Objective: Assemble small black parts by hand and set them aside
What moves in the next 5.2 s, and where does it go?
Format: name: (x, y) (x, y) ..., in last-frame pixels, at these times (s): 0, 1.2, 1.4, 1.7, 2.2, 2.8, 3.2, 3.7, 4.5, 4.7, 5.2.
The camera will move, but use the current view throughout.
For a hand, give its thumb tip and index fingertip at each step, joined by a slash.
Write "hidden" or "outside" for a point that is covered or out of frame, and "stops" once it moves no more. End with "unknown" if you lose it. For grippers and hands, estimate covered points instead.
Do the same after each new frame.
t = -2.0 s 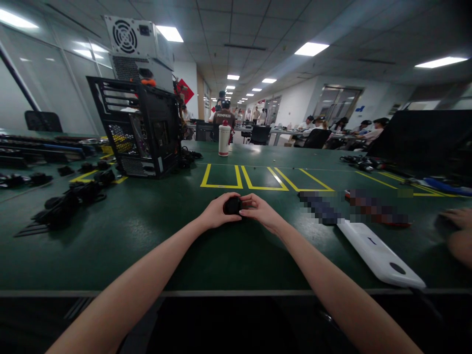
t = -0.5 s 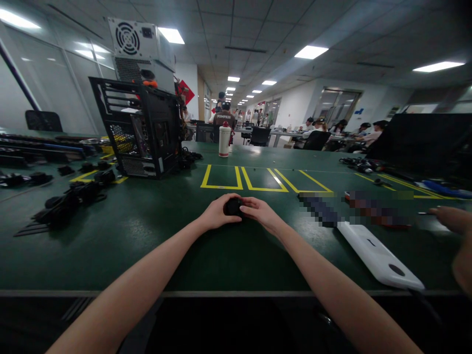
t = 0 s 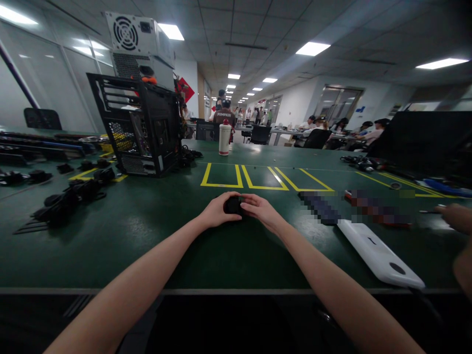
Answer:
black computer mouse body: (233, 206) (233, 205) (233, 206) (233, 206) (233, 206) (233, 206) (233, 206) (233, 206) (233, 206) (232, 206) (223, 203)
right hand: (242, 205)/(240, 198) (242, 206)/(241, 199) (242, 210)/(242, 201) (242, 204)/(242, 199) (243, 204)/(243, 201) (243, 203)/(243, 202) (242, 208)/(241, 200) (241, 205)/(240, 198) (242, 211)/(240, 202) (244, 212)/(242, 200) (246, 216)/(245, 202)

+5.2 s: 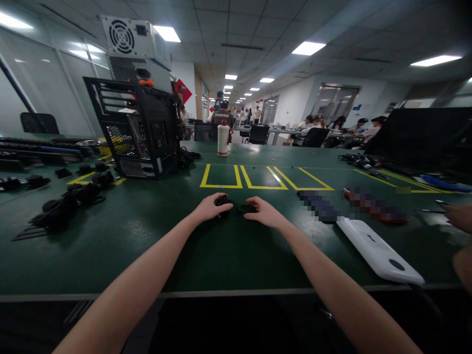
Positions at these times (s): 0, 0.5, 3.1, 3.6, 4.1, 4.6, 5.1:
black computer mouse body: (222, 204) (224, 203) hidden (234, 208) (230, 201) (231, 203) (232, 205)
right hand: (246, 216)/(245, 202) (244, 216)/(244, 202) (273, 262)/(263, 244) (237, 204)/(233, 202) (236, 203)/(234, 195) stops

